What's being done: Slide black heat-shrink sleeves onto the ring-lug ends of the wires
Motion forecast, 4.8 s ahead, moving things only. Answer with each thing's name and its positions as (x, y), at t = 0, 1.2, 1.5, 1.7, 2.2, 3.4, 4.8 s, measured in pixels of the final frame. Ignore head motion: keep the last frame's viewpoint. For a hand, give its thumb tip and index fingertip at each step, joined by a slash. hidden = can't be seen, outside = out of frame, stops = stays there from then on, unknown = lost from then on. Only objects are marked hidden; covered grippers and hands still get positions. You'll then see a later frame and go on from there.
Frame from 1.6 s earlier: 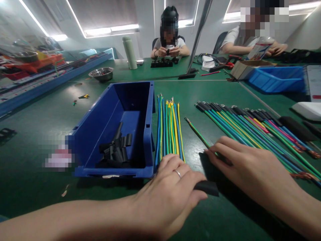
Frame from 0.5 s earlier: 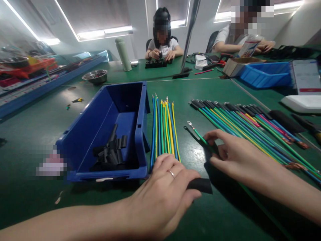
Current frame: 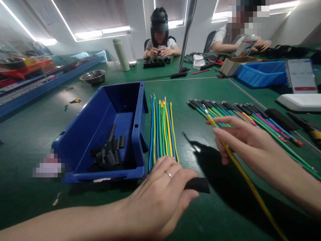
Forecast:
green-yellow wire with ring lugs: (236, 162) (225, 174) (229, 173) (226, 177) (213, 185) (212, 181) (217, 184)
black heat-shrink sleeve: (198, 184) (193, 175) (192, 175) (194, 176) (200, 186) hidden (201, 181)
left hand: (193, 192)/(196, 184) (189, 181)/(197, 173) (185, 180)/(200, 169) (186, 182)/(201, 167) (184, 189)/(207, 176) (183, 176)/(189, 181) (181, 171)/(183, 190)
right hand: (207, 125)/(205, 128) (219, 177)/(211, 177) (227, 176)/(206, 169) (228, 179)/(207, 174) (210, 186)/(195, 180) unknown

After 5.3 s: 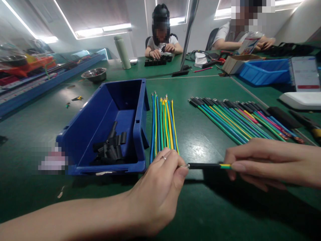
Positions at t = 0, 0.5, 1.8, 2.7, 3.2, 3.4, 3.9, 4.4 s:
green-yellow wire with ring lugs: (228, 166) (222, 165) (216, 175) (231, 178) (228, 173) (251, 168) (241, 180) (219, 178)
black heat-shrink sleeve: (204, 166) (203, 165) (201, 171) (202, 171) (198, 166) (200, 147) (191, 136) (183, 134)
left hand: (183, 165)/(181, 182) (180, 162)/(181, 178) (181, 163)/(183, 180) (181, 164)/(182, 182) (178, 159)/(180, 178) (181, 156)/(179, 176) (183, 175)/(194, 175) (183, 180)/(195, 168)
right hand: (220, 169)/(232, 186) (214, 170)/(220, 179) (212, 180)/(204, 183) unknown

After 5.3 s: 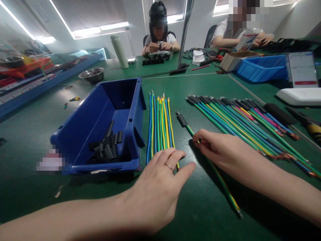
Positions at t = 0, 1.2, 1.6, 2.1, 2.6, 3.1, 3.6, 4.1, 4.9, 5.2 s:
green-yellow wire with ring lugs: (209, 161) (195, 147) (191, 136) (194, 131) (202, 128) (207, 128) (210, 125) (212, 125) stops
black heat-shrink sleeve: (182, 120) (179, 113) (176, 107) (176, 106) (184, 104) (190, 104) (190, 103) (190, 103) (187, 104) (186, 104)
left hand: (172, 181)/(193, 167) (174, 171)/(185, 155) (179, 172)/(186, 156) (171, 178)/(187, 157) (177, 174)/(188, 157) (177, 174)/(187, 156) (176, 173)/(187, 156) (176, 174)/(188, 156) (190, 185)/(194, 165) outside/(202, 239)
right hand: (195, 146)/(194, 147) (208, 194)/(206, 183) (195, 161)/(199, 164) (193, 143)/(209, 156) (202, 138)/(211, 153) (208, 137)/(220, 155) (213, 132)/(223, 148) (212, 134)/(224, 147) unknown

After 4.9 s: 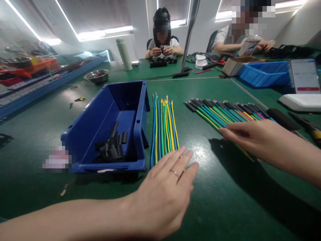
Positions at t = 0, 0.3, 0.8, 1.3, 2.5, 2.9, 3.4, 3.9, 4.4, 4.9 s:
green-yellow wire with yellow collar: (177, 134) (177, 134) (177, 134) (177, 134) (177, 137) (180, 136) (184, 137) (193, 137) (199, 127) (188, 107)
left hand: (195, 187)/(198, 167) outside outside outside outside (215, 237)/outside outside/(201, 238) outside/(203, 240) outside (212, 227)/(206, 231)

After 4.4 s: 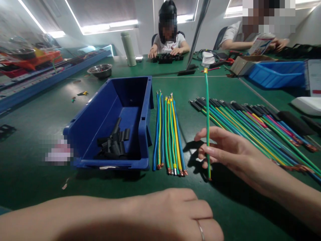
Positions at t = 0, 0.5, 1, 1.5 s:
green-yellow wire with yellow collar: (208, 127) (196, 106) (162, 149) (195, 167)
left hand: outside (217, 233)/(209, 235) (199, 190)/(207, 165) (190, 171)/(190, 160)
right hand: (199, 146)/(195, 139) (215, 145)/(208, 155) (212, 165)/(210, 180) (199, 170)/(212, 185)

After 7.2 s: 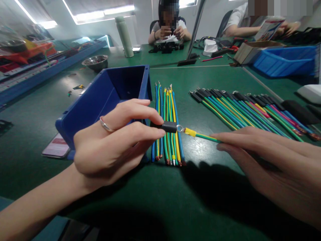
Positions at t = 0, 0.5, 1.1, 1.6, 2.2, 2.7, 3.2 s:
green-yellow wire with yellow collar: (215, 140) (213, 144) (207, 151) (208, 147) (207, 150) (202, 153) (215, 152)
black heat-shrink sleeve: hidden hidden (179, 145) (177, 141) (182, 147) (183, 150) (189, 145)
right hand: (228, 138)/(212, 142) (214, 165)/(207, 146) (224, 154)/(200, 151) (224, 148)/(207, 150) (219, 150)/(203, 151) (218, 155)/(198, 154) (216, 150)/(207, 152)

